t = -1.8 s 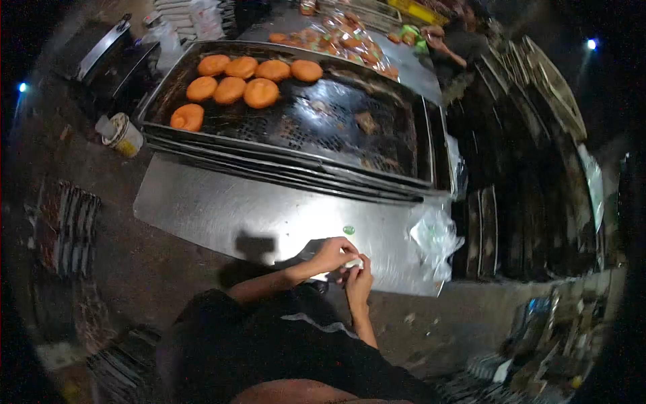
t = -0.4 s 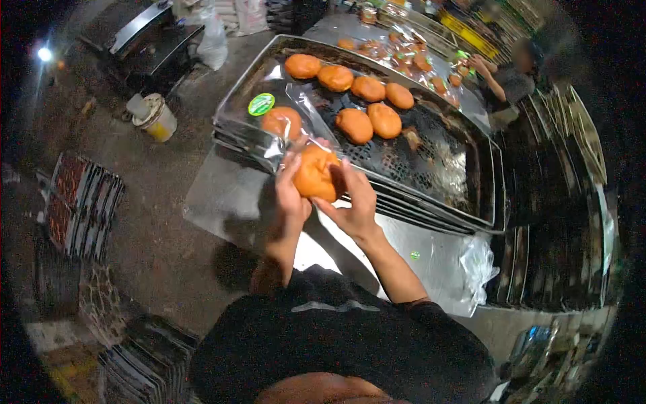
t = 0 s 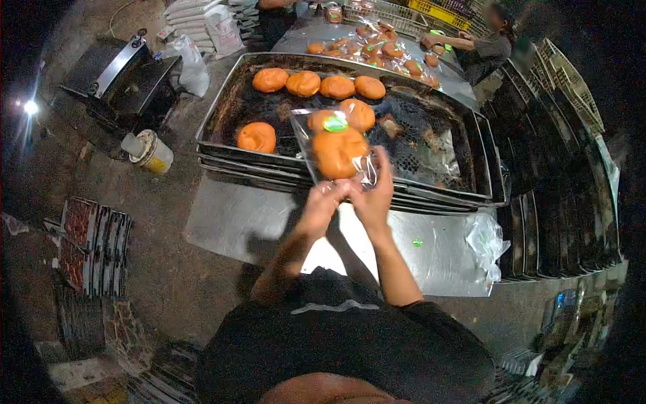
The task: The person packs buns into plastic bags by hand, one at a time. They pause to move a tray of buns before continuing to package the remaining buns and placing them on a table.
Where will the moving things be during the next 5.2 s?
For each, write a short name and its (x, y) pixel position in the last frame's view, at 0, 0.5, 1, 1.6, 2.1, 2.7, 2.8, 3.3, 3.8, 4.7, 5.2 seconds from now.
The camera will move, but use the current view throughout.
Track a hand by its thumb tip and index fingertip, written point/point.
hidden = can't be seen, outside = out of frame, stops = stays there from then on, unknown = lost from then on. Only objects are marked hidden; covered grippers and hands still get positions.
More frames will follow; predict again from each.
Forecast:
round golden bun: (321, 121) (321, 121) (321, 121) (321, 121) (319, 122) (276, 151) (280, 161) (328, 158) hidden hidden hidden
clear bag with green label: (416, 248) (416, 248) (420, 255) (426, 221) (229, 184) (262, 145) (264, 146) (328, 156) hidden hidden hidden
left hand: (341, 185)/(349, 177) (378, 255)/(378, 251) (423, 265)/(424, 260) (435, 252)/(437, 244) (224, 187)/(224, 179) (266, 163)/(278, 141) (264, 164)/(281, 139) (324, 203)/(337, 201) (392, 252)/(398, 240) (466, 273)/(462, 264) (474, 275)/(471, 267)
right hand: (350, 176)/(376, 151) (387, 220)/(384, 202) (432, 291)/(430, 288) (447, 228)/(432, 215) (314, 136)/(331, 116) (287, 186)/(286, 161) (290, 193)/(292, 170) (349, 125)/(352, 119) (451, 225)/(450, 218) (492, 258)/(501, 260) (493, 263)/(491, 261)

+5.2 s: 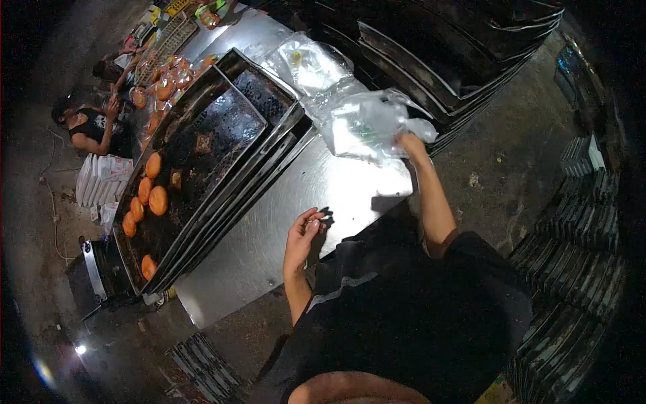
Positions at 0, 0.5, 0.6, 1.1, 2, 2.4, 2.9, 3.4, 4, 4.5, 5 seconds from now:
round golden bun: (129, 224) (129, 224) (129, 224) (129, 224) (129, 224) (129, 224) (133, 229) (153, 301) (134, 235) hidden hidden
stack of clear labeled bags: (376, 129) (423, 147) (367, 177) (300, 206) stops
clear bag with green label: hidden hidden hidden hidden (271, 250) (154, 293) (174, 340) (141, 302) (123, 235) hidden hidden
left hand: (317, 221)/(317, 209) (380, 216)/(379, 194) (367, 193)/(363, 181) (290, 221)/(275, 214) (259, 244)/(259, 243) (160, 299)/(155, 289) (175, 344)/(172, 339) (147, 306)/(143, 295) (189, 293)/(192, 280) (302, 237)/(298, 228) (308, 231)/(311, 226)
right hand: (395, 140)/(395, 137) (442, 175)/(436, 166) (405, 190)/(399, 174) (315, 208)/(315, 203) (272, 233)/(275, 226) (156, 288)/(156, 281) (138, 234)/(126, 229) (160, 305)/(135, 297) (112, 229)/(111, 221) (321, 215)/(326, 209) (311, 236)/(312, 231)

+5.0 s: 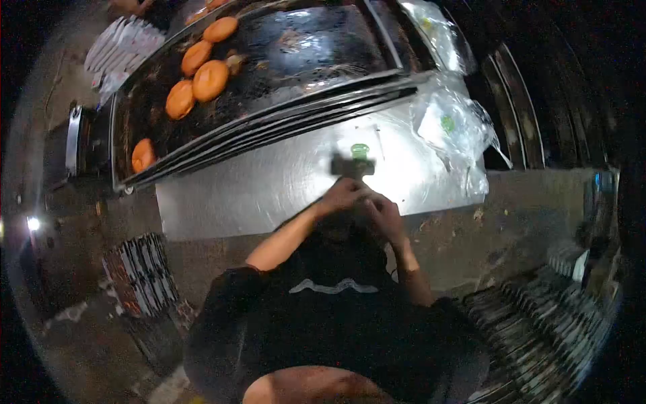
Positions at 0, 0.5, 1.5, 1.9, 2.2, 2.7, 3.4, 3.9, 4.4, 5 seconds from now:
round golden bun: (210, 80) (210, 80) (201, 135) (284, 27) hidden hidden hidden hidden hidden hidden
round golden bun: (181, 99) (181, 99) (181, 99) (181, 99) (181, 99) (181, 99) (181, 99) (147, 135) (132, 192) (124, 117)
clear bag with green label: (360, 188) (240, 123) (169, 148) (255, 33) hidden hidden hidden hidden hidden hidden
clear bag with green label: hidden hidden hidden hidden hidden (350, 207) (163, 175) (130, 238) (115, 206) (105, 129)
left hand: (370, 195)/(370, 190) (240, 157)/(238, 143) (184, 166)/(198, 143) (347, 195)/(350, 177) (356, 181)/(357, 175) (349, 205)/(351, 197) (171, 195)/(168, 183) (125, 237)/(127, 229) (126, 210)/(129, 192) (199, 232)/(207, 231)
right hand: (369, 201)/(370, 196) (252, 134)/(236, 124) (186, 187)/(173, 167) (248, 26)/(253, 9) (348, 178)/(345, 177) (357, 206)/(359, 206) (168, 187)/(171, 170) (140, 162)/(135, 146) (134, 218)/(122, 209) (104, 130)/(108, 117)

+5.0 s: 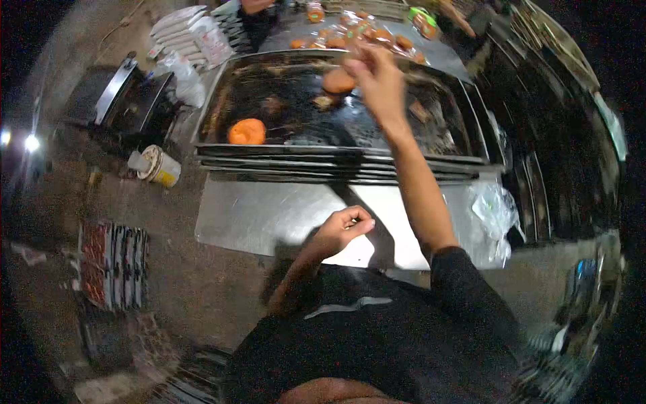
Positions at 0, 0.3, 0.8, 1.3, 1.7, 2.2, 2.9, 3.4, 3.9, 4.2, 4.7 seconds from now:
round golden bun: (247, 132) (247, 132) (247, 132) (247, 132) (247, 132) (256, 130) (370, 158) hidden hidden hidden hidden
clear bag with green label: hidden hidden hidden (429, 211) (276, 183) (183, 207) (373, 161) hidden hidden hidden hidden
clear bag with green label: hidden hidden hidden hidden hidden hidden hidden hidden hidden (441, 234) (367, 137)
left hand: (371, 224)/(370, 227) (394, 233)/(389, 231) (441, 234)/(440, 234) (437, 231)/(440, 227) (279, 187)/(285, 174) (180, 207)/(181, 199) (380, 196)/(386, 187) (418, 237)/(420, 226) (441, 232)/(440, 231) (443, 239)/(445, 236) (365, 146)/(370, 143)
right hand: (350, 73)/(356, 67) (421, 211)/(424, 200) (430, 256)/(433, 250) (436, 225)/(428, 222) (312, 186)/(301, 183) (256, 150)/(244, 125) (400, 160)/(405, 148) (458, 229)/(452, 228) (440, 256)/(441, 250) (442, 250)/(444, 254) (399, 161)/(380, 147)

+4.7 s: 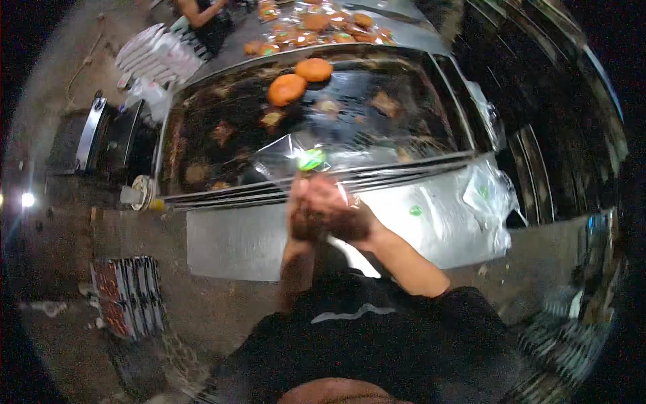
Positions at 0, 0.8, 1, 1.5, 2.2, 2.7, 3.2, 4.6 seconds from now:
round golden bun: (287, 90) (273, 195) (304, 178) (411, 38) hidden hidden hidden hidden
clear bag with green label: (306, 172) (235, 193) (303, 178) (447, 49) hidden hidden hidden hidden
clear bag with green label: hidden hidden hidden hidden (433, 249) (308, 188) (164, 257) hidden
left hand: (304, 184)/(314, 174) (227, 210)/(230, 187) (307, 195)/(332, 172) (429, 253)/(425, 242) (429, 253)/(424, 251) (316, 204)/(313, 188) (162, 266)/(164, 253) (296, 264)/(303, 251)
right hand: (343, 199)/(324, 179) (281, 217)/(257, 195) (326, 215)/(336, 183) (417, 90)/(423, 72) (433, 256)/(435, 262) (347, 200)/(326, 179) (291, 84)/(305, 60) (320, 203)/(317, 201)

